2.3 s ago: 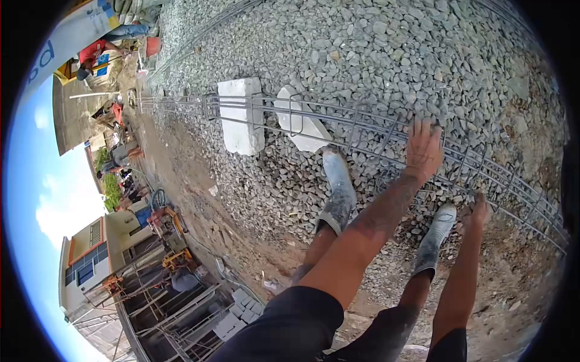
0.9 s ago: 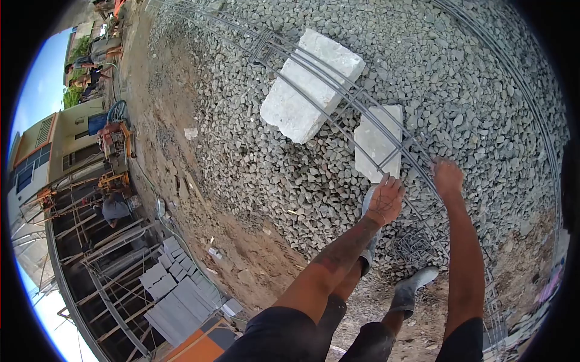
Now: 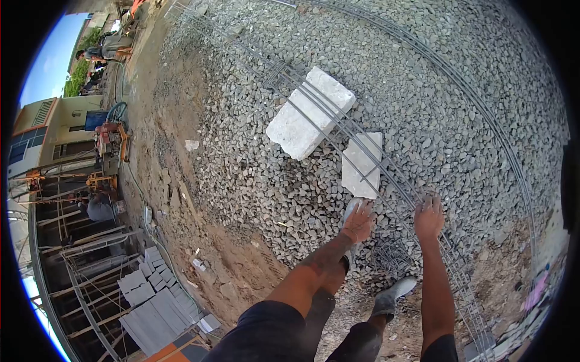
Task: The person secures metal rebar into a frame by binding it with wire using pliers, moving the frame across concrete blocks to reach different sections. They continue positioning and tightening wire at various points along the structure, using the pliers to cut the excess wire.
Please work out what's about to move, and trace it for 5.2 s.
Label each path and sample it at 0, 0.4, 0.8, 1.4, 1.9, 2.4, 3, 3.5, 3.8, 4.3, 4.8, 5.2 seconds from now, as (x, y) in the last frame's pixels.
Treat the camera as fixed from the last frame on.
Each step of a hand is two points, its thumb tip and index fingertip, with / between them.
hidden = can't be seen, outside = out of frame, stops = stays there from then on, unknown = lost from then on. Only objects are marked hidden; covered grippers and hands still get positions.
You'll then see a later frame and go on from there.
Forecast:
long rebar cage with stirrups: (405, 199) (405, 199) (405, 199) (405, 199) (405, 199) (405, 199) (323, 118) (448, 223) stops
bundle of thin tie wire: hidden hidden (290, 112) (297, 115) (295, 116) (292, 103) (301, 113) (310, 124) hidden hidden hidden hidden
left hand: (368, 228)/(374, 211) (277, 249)/(270, 243) (261, 98)/(260, 98) (267, 87)/(270, 86) (269, 87)/(270, 89) (258, 80)/(252, 84) (281, 90)/(284, 97) (283, 133)/(282, 130) (319, 263)/(324, 264) outside outside unknown
right hand: (421, 204)/(427, 197) (426, 270)/(430, 267) (284, 111)/(287, 101) (285, 99)/(280, 90) (284, 99)/(280, 91) (283, 82)/(286, 76) (303, 78)/(309, 75) (263, 129)/(273, 118) (344, 276)/(334, 269) outside outside unknown

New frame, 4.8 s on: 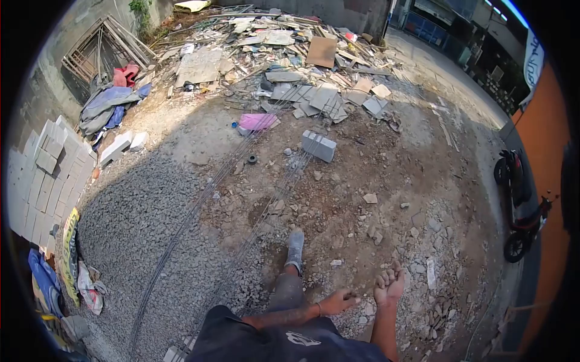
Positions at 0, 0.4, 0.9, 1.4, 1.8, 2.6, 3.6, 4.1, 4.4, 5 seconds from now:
long rebar cage with stirrups: (245, 249) (245, 249) (245, 249) (299, 175) (297, 172) (294, 168) (300, 158) stops
left hand: (359, 300)/(359, 295) (358, 181)/(350, 185) (362, 134)/(356, 134) (307, 142)/(303, 143) (304, 142)/(301, 145) (303, 143)/(298, 146) (322, 139)/(316, 133) (326, 128)/(323, 128) (334, 129)/(333, 130) (325, 132)/(323, 130)
right hand: (402, 268)/(396, 261) (377, 157)/(371, 155) (358, 111)/(353, 113) (328, 136)/(325, 134) (318, 151)/(314, 151) (316, 152)/(315, 152) (326, 123)/(325, 124) (336, 130)/(335, 134) (334, 129)/(333, 132) (335, 139)/(333, 140)

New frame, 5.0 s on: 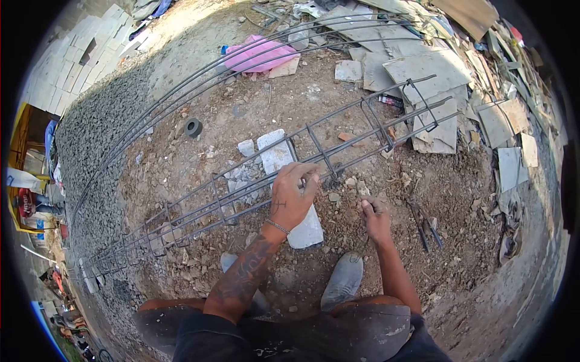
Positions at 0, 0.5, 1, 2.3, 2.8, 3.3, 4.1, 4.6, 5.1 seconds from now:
bundle of thin tie wire: (306, 181) hidden hidden hidden hidden hidden (321, 167) (320, 176) (331, 182)
left hand: (320, 179)/(319, 169) (329, 167)/(327, 157) (321, 160)/(324, 160) (325, 177)/(322, 167) (322, 173)/(313, 164) (322, 167)/(309, 160) (329, 164)/(325, 163) (328, 174)/(326, 168) (333, 186)/(336, 173)
right hand: (364, 199)/(359, 197) (355, 176)/(351, 175) (343, 168)/(339, 166) (332, 171)/(336, 168) (329, 173)/(333, 170) (333, 171)/(333, 166) (330, 176)/(340, 173) (331, 177)/(339, 174) (346, 184)/(340, 177)

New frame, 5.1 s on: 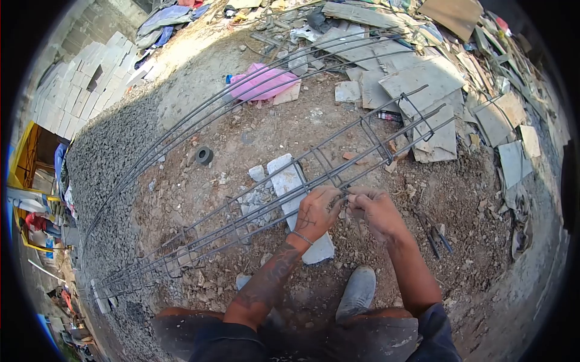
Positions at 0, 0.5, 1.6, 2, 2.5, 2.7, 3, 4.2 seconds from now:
long rebar cage with stirrups: (254, 208) (254, 208) (275, 204) (277, 201) (257, 216) stops
long-handled metal pliers: (430, 232) (430, 232) (430, 232) (428, 230) (428, 229) (427, 228) (397, 221) (358, 207)
bundle of thin tie wire: (337, 199) (321, 209) hidden hidden hidden hidden hidden hidden
left hand: (339, 202)/(340, 190) (333, 189)/(335, 186) (328, 150)/(319, 143) (327, 150)/(319, 142) (340, 205)/(330, 196) (337, 207)/(334, 204) (337, 208)/(336, 203) (341, 206)/(340, 211)
right hand: (351, 200)/(344, 194) (340, 194)/(336, 204) (343, 196)/(346, 192) (431, 236)/(441, 222) (428, 244)/(438, 238) (424, 237)/(429, 234) (395, 238)/(394, 237) (366, 218)/(384, 220)

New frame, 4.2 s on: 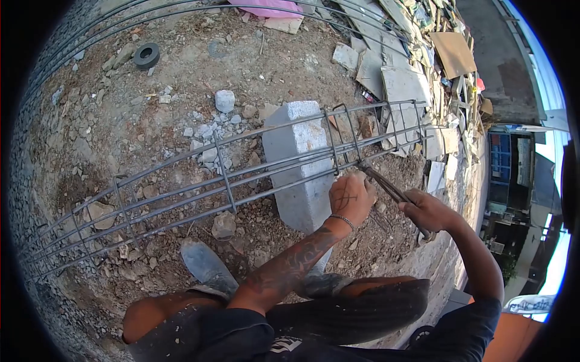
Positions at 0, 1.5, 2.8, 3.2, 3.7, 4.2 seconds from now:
long-handled metal pliers: (391, 192) (392, 185) (396, 190) (393, 211) (387, 201) (385, 213)
left hand: (367, 184)/(361, 187) (403, 195)/(407, 185) (398, 199)/(404, 178) (394, 204)/(392, 199) (394, 212)/(409, 200) (389, 213)/(392, 206)
right hand: (401, 205)/(406, 208) (408, 200)/(414, 198) (411, 197)/(412, 195) (401, 228)/(404, 223) (393, 218)/(398, 216) (391, 234)/(390, 236)

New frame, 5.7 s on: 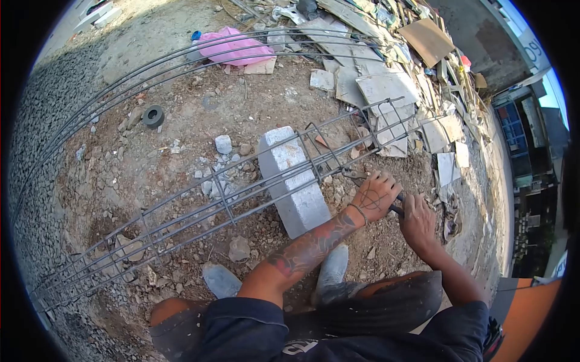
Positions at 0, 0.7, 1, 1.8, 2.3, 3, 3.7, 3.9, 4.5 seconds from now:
long-handled metal pliers: (382, 195) (405, 206) (392, 229) (367, 200) stops
bundle of thin tie wire: hidden hidden hidden (379, 119) (378, 121) (426, 141) (364, 100) (367, 106) (350, 101)
left hand: (391, 201)/(395, 188) (400, 206)/(404, 197) (401, 187)/(391, 182) (371, 114)/(381, 117) (366, 116)/(370, 112) (424, 135)/(421, 157) (373, 97)/(365, 95) (376, 105)/(368, 108) (360, 102)/(354, 101)
right hand: (403, 210)/(408, 203) (421, 221)/(425, 211) (403, 235)/(404, 227) (398, 139)/(398, 132) (397, 135)/(393, 126) (440, 80)/(435, 81) (388, 114)/(385, 117) (376, 109)/(376, 113) (388, 123)/(384, 124)

